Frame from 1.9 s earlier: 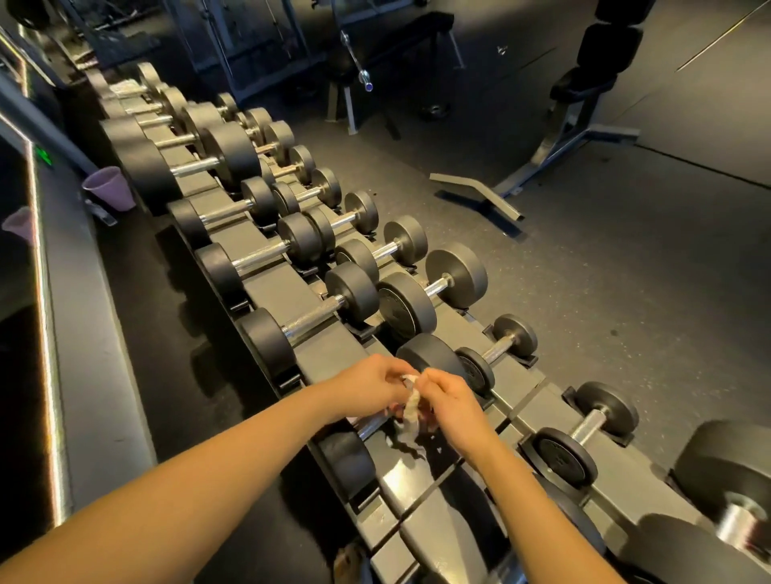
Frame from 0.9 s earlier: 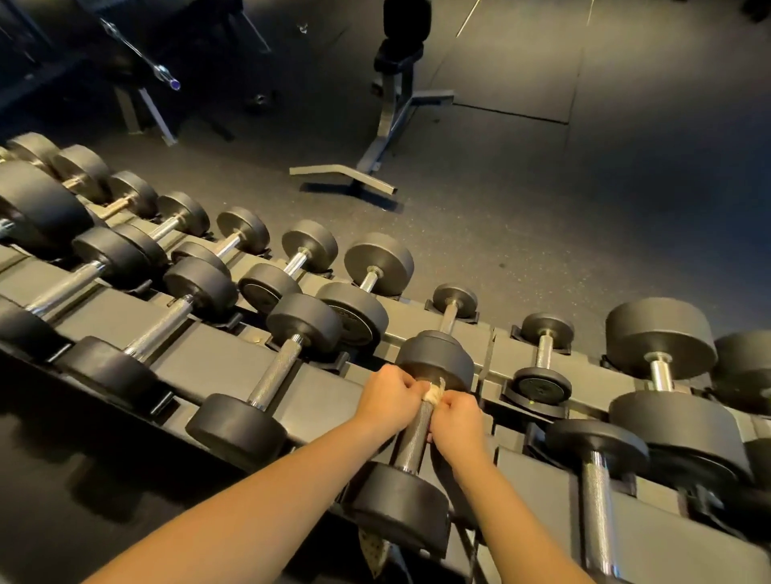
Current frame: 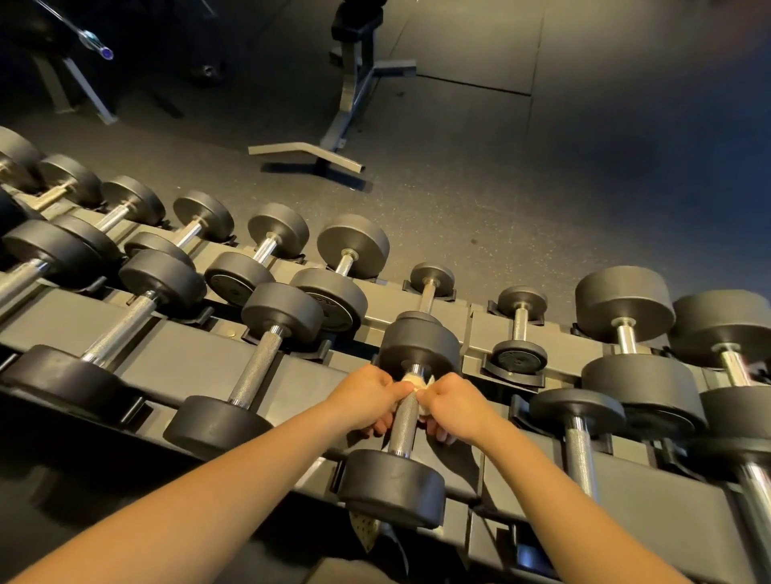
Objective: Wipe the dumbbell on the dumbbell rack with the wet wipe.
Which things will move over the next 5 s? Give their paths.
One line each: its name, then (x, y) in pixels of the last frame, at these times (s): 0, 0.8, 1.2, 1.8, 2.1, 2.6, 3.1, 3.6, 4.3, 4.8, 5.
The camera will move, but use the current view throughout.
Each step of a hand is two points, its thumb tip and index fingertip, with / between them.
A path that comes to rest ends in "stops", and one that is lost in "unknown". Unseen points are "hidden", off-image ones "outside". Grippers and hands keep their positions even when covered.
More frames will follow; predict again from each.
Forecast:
crumpled white wet wipe: (414, 384) (412, 381) (385, 414) (262, 383) (245, 388) (244, 388) (243, 388) (242, 388) (268, 397) (253, 395) (258, 390)
left hand: (412, 381)/(398, 403) (405, 372)/(404, 386) (375, 421)/(372, 436) (217, 404)/(215, 397) (271, 446)/(179, 401) (266, 447)/(177, 399) (268, 445)/(182, 398) stops
right hand: (423, 388)/(424, 412) (421, 376)/(422, 400) (383, 412)/(405, 429) (262, 380)/(268, 390) (241, 400)/(239, 404) (226, 390)/(230, 381) (256, 406)/(252, 404) (255, 396)/(257, 396) (225, 392)/(233, 399) (246, 388)/(233, 375) (245, 402)/(240, 403)

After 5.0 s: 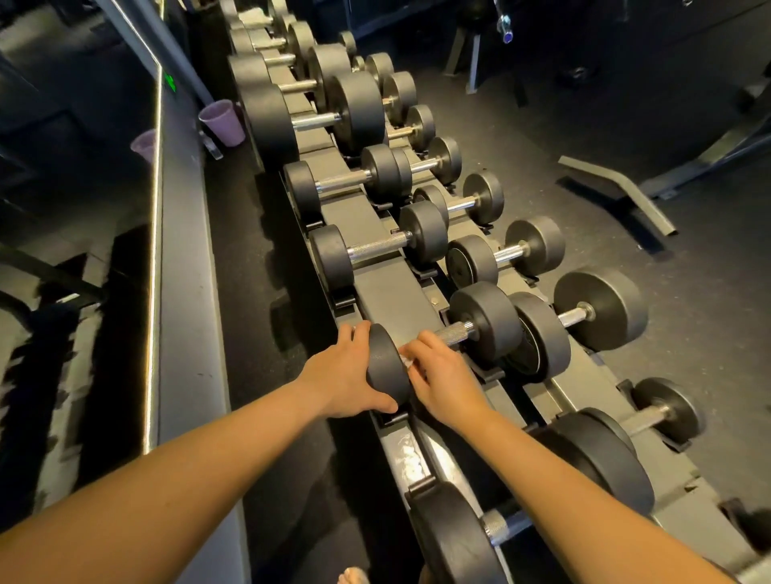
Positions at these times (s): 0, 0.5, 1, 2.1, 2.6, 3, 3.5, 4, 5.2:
crumpled white wet wipe: (420, 359) (436, 358) (423, 363) (411, 342) (406, 341) (420, 343) (462, 319) (465, 319) (471, 327)
left hand: (398, 401)/(373, 320) (398, 402)/(373, 315) (399, 402)/(373, 315) (415, 338)/(404, 341) (388, 347)/(389, 336) (414, 338)/(401, 342) (458, 317)/(460, 328) (465, 315)/(456, 330) (468, 322)/(469, 319)
right hand: (406, 361)/(403, 357) (449, 352)/(450, 352) (433, 369)/(425, 360) (484, 284)/(507, 275) (482, 281)/(487, 297) (486, 284)/(490, 295) (488, 284)/(491, 293) (491, 284)/(492, 292) (475, 344)/(455, 345)

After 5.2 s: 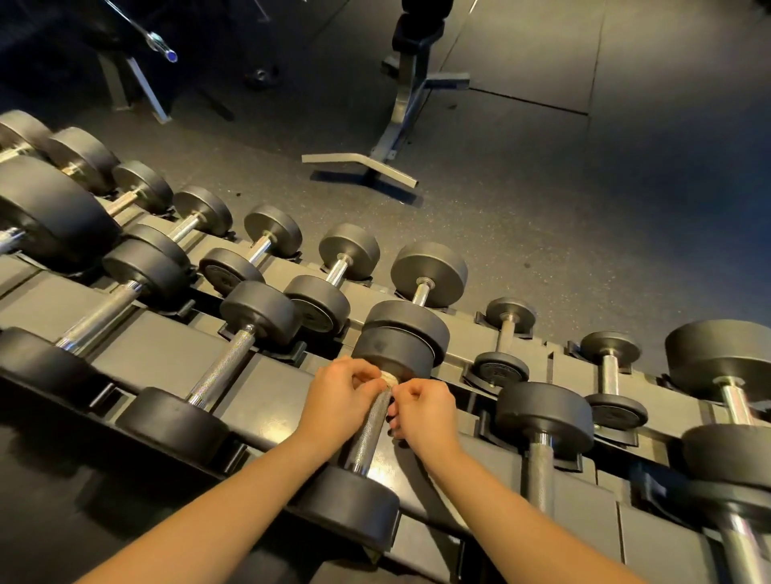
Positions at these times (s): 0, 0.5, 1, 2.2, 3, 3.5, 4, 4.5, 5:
crumpled white wet wipe: (388, 379) (385, 383) (386, 381) (375, 419) (361, 412) (331, 408) (174, 393) (200, 393) (203, 395)
left hand: (382, 378)/(382, 374) (374, 384)/(374, 394) (378, 379)/(372, 389) (370, 424)/(352, 440) (366, 425)/(356, 422) (338, 414)/(327, 411) (174, 403)/(175, 385) (220, 442)/(138, 383) (220, 439)/(145, 381)
right hand: (401, 390)/(388, 408) (392, 392)/(380, 417) (392, 379)/(389, 413) (381, 416)/(398, 432) (366, 422)/(374, 427) (333, 410)/(339, 407) (187, 388)/(185, 385) (193, 392)/(185, 391) (196, 385)/(193, 381)

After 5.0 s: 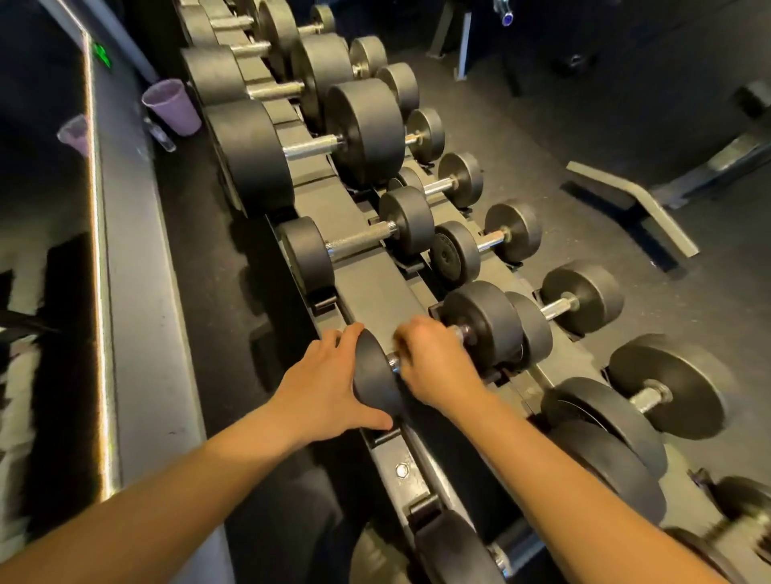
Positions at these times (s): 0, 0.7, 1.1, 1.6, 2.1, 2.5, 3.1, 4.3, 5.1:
crumpled white wet wipe: (398, 364) (400, 367) (409, 370) (402, 358) (396, 345) (459, 352) (452, 349) (471, 318) hidden
left hand: (394, 418)/(366, 320) (392, 416)/(365, 320) (393, 419)/(364, 321) (395, 418)/(368, 324) (395, 415)/(366, 320) (396, 415)/(367, 318) (397, 416)/(366, 319) (466, 309)/(471, 309) (456, 331)/(450, 341)
right hand: (397, 350)/(395, 344) (398, 378)/(401, 386) (402, 386)/(396, 381) (381, 349)/(383, 351) (404, 368)/(410, 360) (464, 353)/(455, 357) (463, 340)/(449, 345) (529, 306)/(514, 315) (490, 277)/(479, 270)

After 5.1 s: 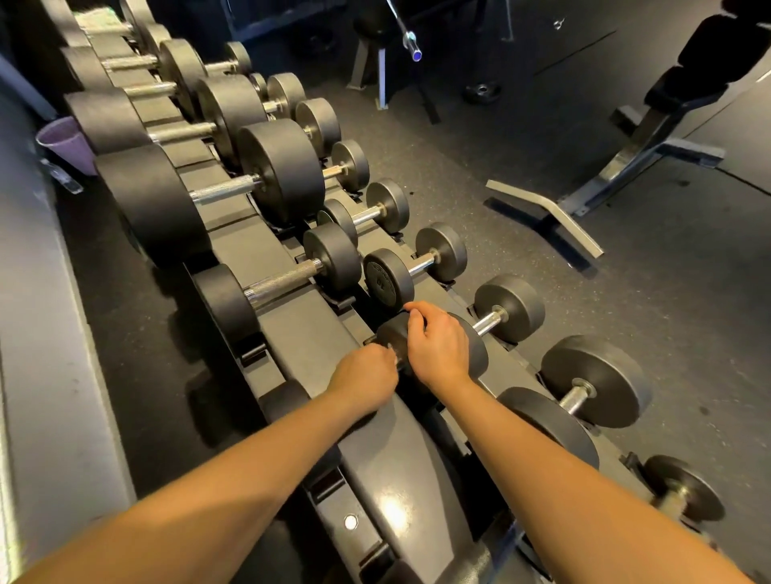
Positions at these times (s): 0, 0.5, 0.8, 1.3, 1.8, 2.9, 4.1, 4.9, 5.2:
crumpled white wet wipe: hidden hidden (391, 380) (390, 338) (378, 367) (362, 396) (399, 370) (350, 420) (391, 383)
left hand: (391, 364)/(387, 375) (405, 360)/(393, 366) (390, 358)/(391, 395) (386, 342)/(375, 360) (376, 369)/(369, 367) (376, 376)/(363, 368) (412, 318)/(386, 310) (423, 344)/(401, 341) (422, 344)/(400, 339)
right hand: (415, 307)/(406, 301) (416, 308)/(406, 301) (419, 307)/(407, 302) (418, 307)/(406, 304) (418, 307)/(408, 305) (417, 306)/(406, 302) (404, 387)/(391, 381) (362, 409)/(352, 423) (377, 378)/(368, 393)

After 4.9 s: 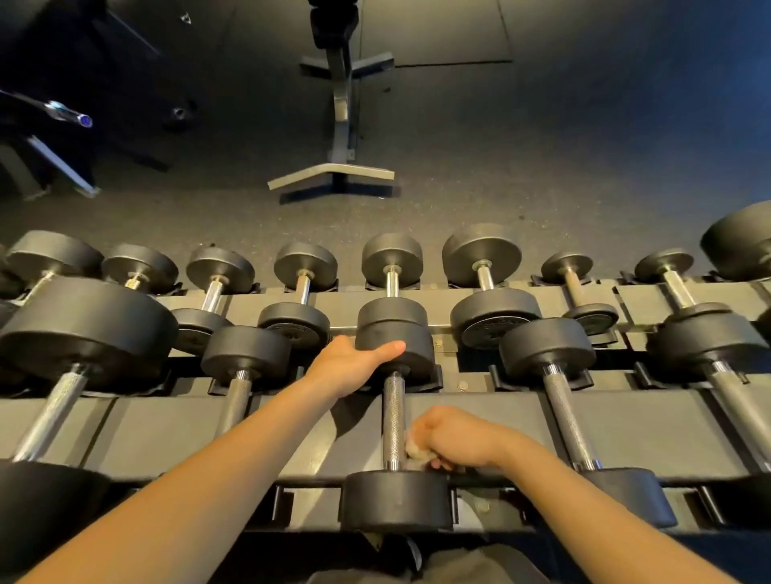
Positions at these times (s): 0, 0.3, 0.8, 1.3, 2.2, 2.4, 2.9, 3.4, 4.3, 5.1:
crumpled white wet wipe: (418, 449) (410, 391) hidden hidden (362, 433) (316, 416) (239, 431) (198, 459) (235, 396) (232, 378)
left hand: (406, 341)/(380, 357) (401, 342)/(378, 357) (404, 341)/(368, 350) (404, 340)/(367, 349) (344, 456)/(343, 440) (310, 435)/(309, 425) (186, 432)/(200, 423) (169, 456)/(187, 467) (176, 460)/(188, 476) (228, 379)/(224, 384)
right hand: (415, 432)/(422, 449) (400, 400)/(402, 417) (389, 414)/(399, 414) (374, 415)/(376, 419) (354, 416)/(350, 425) (322, 400)/(310, 406) (244, 417)/(240, 416) (222, 466)/(210, 465) (241, 390)/(243, 381) (237, 401)/(238, 387)

